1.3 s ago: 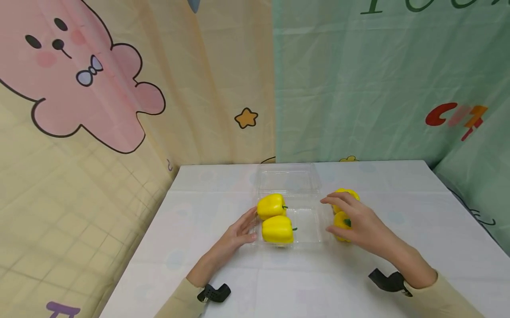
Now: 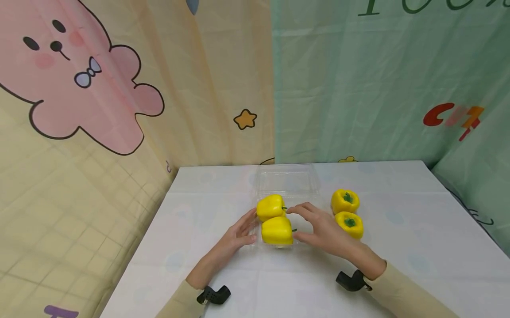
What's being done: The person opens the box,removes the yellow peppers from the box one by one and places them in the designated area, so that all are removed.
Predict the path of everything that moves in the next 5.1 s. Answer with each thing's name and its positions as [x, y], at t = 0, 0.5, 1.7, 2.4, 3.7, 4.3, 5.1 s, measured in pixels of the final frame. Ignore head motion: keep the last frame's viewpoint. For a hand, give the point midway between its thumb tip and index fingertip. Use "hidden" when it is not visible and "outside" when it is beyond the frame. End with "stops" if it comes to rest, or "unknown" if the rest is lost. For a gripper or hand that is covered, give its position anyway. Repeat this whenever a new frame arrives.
yellow bell pepper: [277, 231] [277, 231] [279, 231] [283, 228] [290, 216] [301, 205] [322, 193]
right hand: [288, 226] [282, 228] [282, 229] [285, 225] [288, 216] [300, 210] [323, 194]

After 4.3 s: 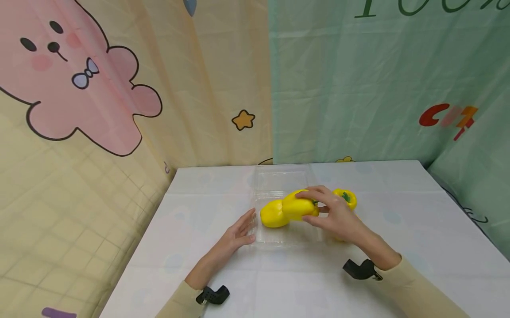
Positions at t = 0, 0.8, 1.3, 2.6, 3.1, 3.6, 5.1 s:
yellow bell pepper: [300, 205] [320, 192] [337, 186] [379, 183] [381, 188] [379, 192] [371, 203]
right hand: [298, 210] [321, 193] [336, 188] [379, 182] [380, 187] [378, 190] [368, 201]

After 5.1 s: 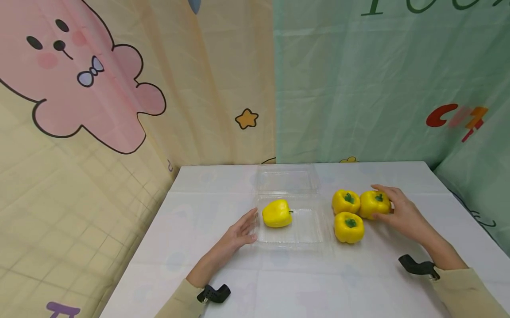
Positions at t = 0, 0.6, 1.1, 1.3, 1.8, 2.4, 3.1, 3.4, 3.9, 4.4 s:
right hand: [372, 202] [372, 202] [373, 200] [374, 198] [372, 191] [358, 186] [338, 187] [329, 189] [311, 196] [296, 209]

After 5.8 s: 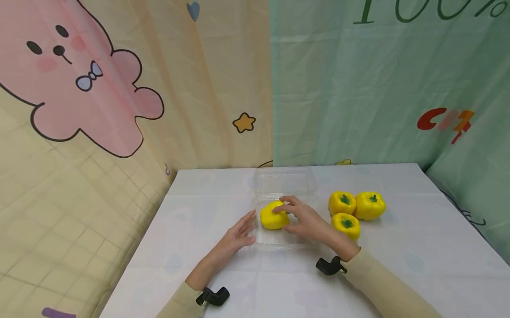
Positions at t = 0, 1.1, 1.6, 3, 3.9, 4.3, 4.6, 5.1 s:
yellow bell pepper: [275, 216] [276, 217] [276, 217] [277, 217] [276, 218] [281, 212] [284, 210] [287, 208]
right hand: [276, 222] [278, 222] [278, 223] [278, 223] [277, 223] [279, 217] [281, 214] [284, 208]

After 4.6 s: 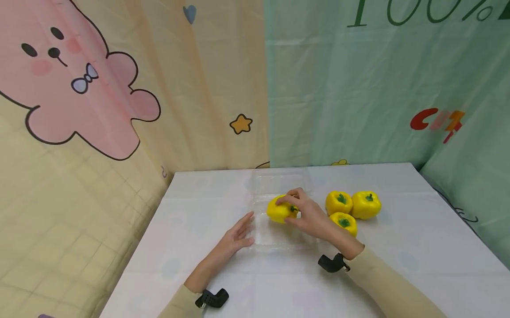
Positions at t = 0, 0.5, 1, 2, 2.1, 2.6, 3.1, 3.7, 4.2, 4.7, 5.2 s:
yellow bell pepper: [282, 210] [285, 209] [290, 206] [303, 198] [305, 196] [315, 191] [331, 190] [357, 195] [375, 201] [385, 210] [385, 220]
right hand: [279, 214] [282, 208] [286, 205] [299, 198] [301, 196] [314, 191] [331, 190] [357, 194] [374, 200] [384, 208] [382, 216]

